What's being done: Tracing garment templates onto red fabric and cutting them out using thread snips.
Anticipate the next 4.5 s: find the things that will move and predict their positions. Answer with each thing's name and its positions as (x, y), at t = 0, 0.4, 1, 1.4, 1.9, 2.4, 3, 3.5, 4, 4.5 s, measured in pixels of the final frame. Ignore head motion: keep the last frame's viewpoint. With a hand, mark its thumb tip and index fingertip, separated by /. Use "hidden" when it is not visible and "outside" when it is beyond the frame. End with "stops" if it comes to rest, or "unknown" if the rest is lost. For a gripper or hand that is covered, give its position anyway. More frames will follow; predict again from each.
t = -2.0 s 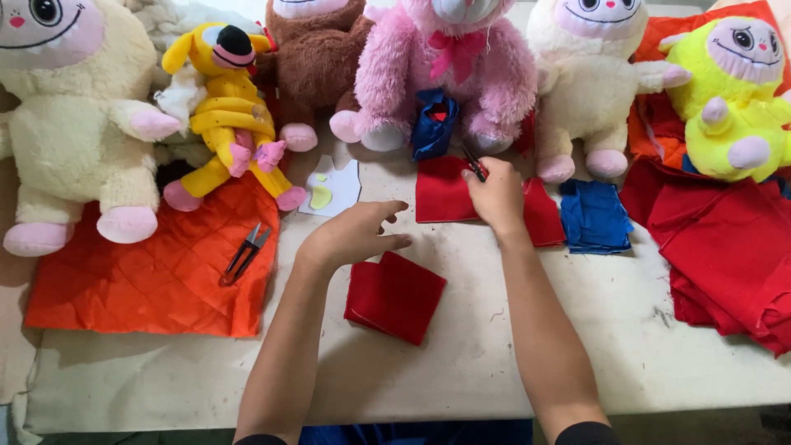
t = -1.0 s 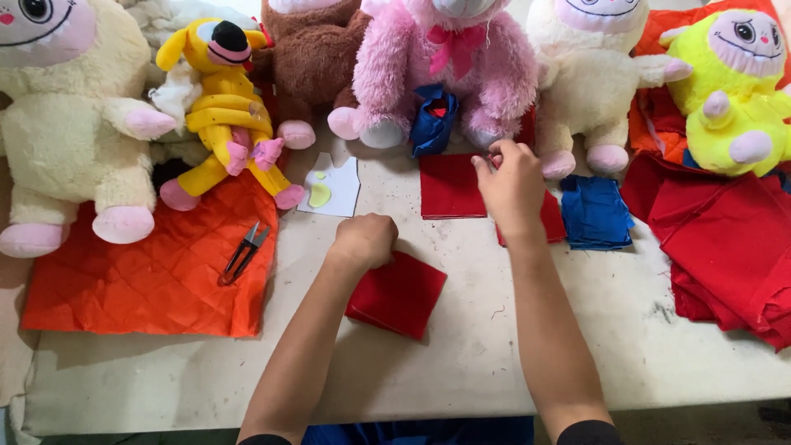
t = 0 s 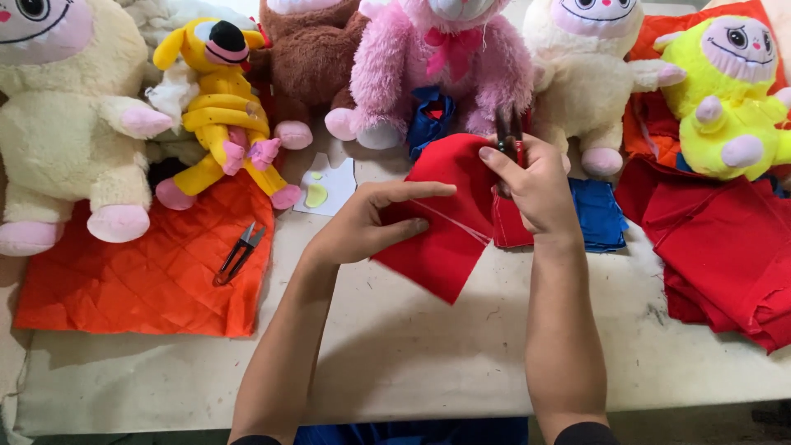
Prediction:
red fabric piece with chalk line: (439, 229) (400, 189) (397, 191) (404, 193) (405, 193) (407, 195) (407, 195) (409, 197) stops
green and red thread snips: (509, 136) (487, 175) (461, 189) (457, 191) (460, 191) (459, 191) (457, 191) (454, 192) (450, 193) (446, 193)
left hand: (426, 220)/(450, 184) (395, 181)/(393, 137) (399, 188)/(388, 127) (407, 196)/(396, 133) (405, 195)/(394, 129) (408, 199)/(395, 131) (406, 198)/(392, 129) (408, 201)/(395, 130) (410, 203)/(399, 131) (413, 205)/(400, 132)
right hand: (481, 151)/(486, 145) (496, 161)/(474, 185) (465, 175)/(464, 208) (459, 176)/(462, 212) (462, 177)/(463, 211) (463, 177)/(466, 213) (468, 181)/(471, 212) (465, 182)/(466, 209) (458, 184)/(459, 203) (456, 186)/(455, 197)

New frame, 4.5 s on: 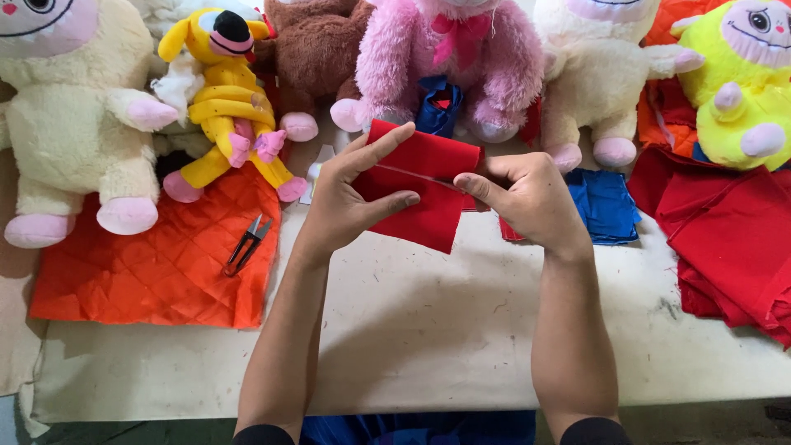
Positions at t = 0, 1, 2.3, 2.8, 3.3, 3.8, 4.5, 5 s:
red fabric piece with chalk line: (420, 192) (420, 195) (430, 200) (424, 198) (428, 198) (430, 201) (436, 205) (440, 211)
green and red thread snips: (454, 184) (443, 184) (454, 187) (456, 187) (451, 186) (444, 186) (437, 186) (434, 188)
left hand: (420, 196)/(407, 121) (421, 197)/(411, 124) (430, 204)/(420, 129) (424, 199)/(412, 125) (428, 203)/(418, 128) (430, 206)/(420, 130) (434, 210)/(427, 132) (440, 211)/(434, 136)
right hand: (465, 177)/(463, 188) (450, 178)/(454, 194) (471, 186)/(458, 179) (460, 180)/(446, 181) (460, 183)/(448, 177) (449, 184)/(440, 184) (435, 184)/(437, 200) (433, 181)/(433, 186)

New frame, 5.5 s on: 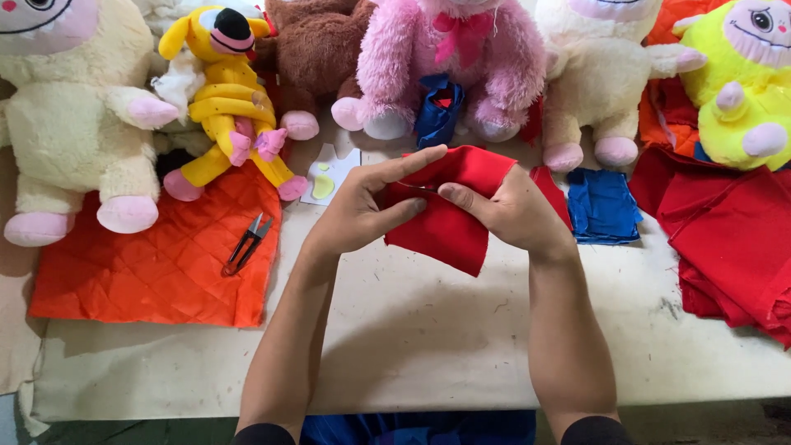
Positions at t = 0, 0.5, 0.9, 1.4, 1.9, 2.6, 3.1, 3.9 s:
red fabric piece with chalk line: (442, 219) (441, 220) (442, 224) (448, 227) (452, 229) (445, 251) (410, 254) (411, 229)
red fabric square: hidden hidden hidden hidden hidden (477, 150) (453, 184) (456, 182)
green and red thread snips: (434, 189) (431, 189) (428, 190) (430, 192) (430, 193) (506, 139) (485, 161) (471, 161)
left hand: (425, 202)/(437, 143) (429, 207)/(441, 144) (431, 212)/(445, 147) (438, 218)/(450, 151) (444, 223)/(455, 150) (443, 234)/(464, 166) (406, 246)/(433, 199) (416, 206)/(427, 154)
right hand: (437, 182)/(440, 185) (434, 184)/(430, 175) (435, 186)/(431, 177) (435, 185)/(433, 178) (437, 187)/(436, 181) (478, 146)/(489, 166) (477, 173)/(484, 175) (458, 173)/(460, 192)

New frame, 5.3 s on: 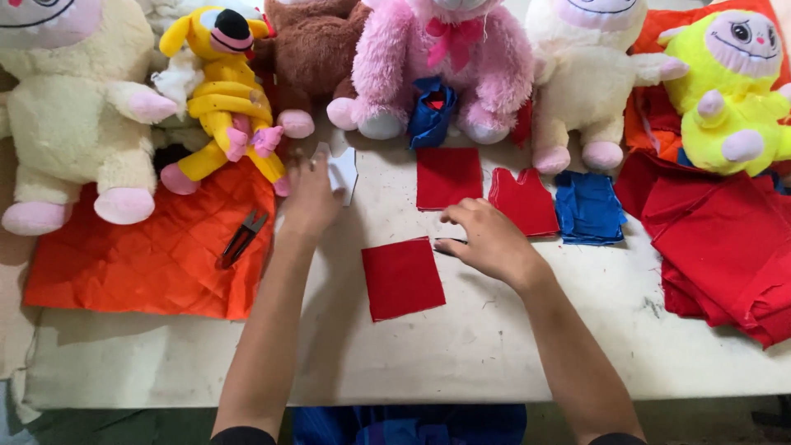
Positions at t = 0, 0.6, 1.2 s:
green and red thread snips: (455, 242) (477, 251) (477, 251)
left hand: (342, 192)/(321, 153) (357, 187)/(354, 173) (351, 180)/(329, 162)
right hand: (439, 248)/(442, 224) (369, 198)/(386, 186) (355, 162)/(366, 166)

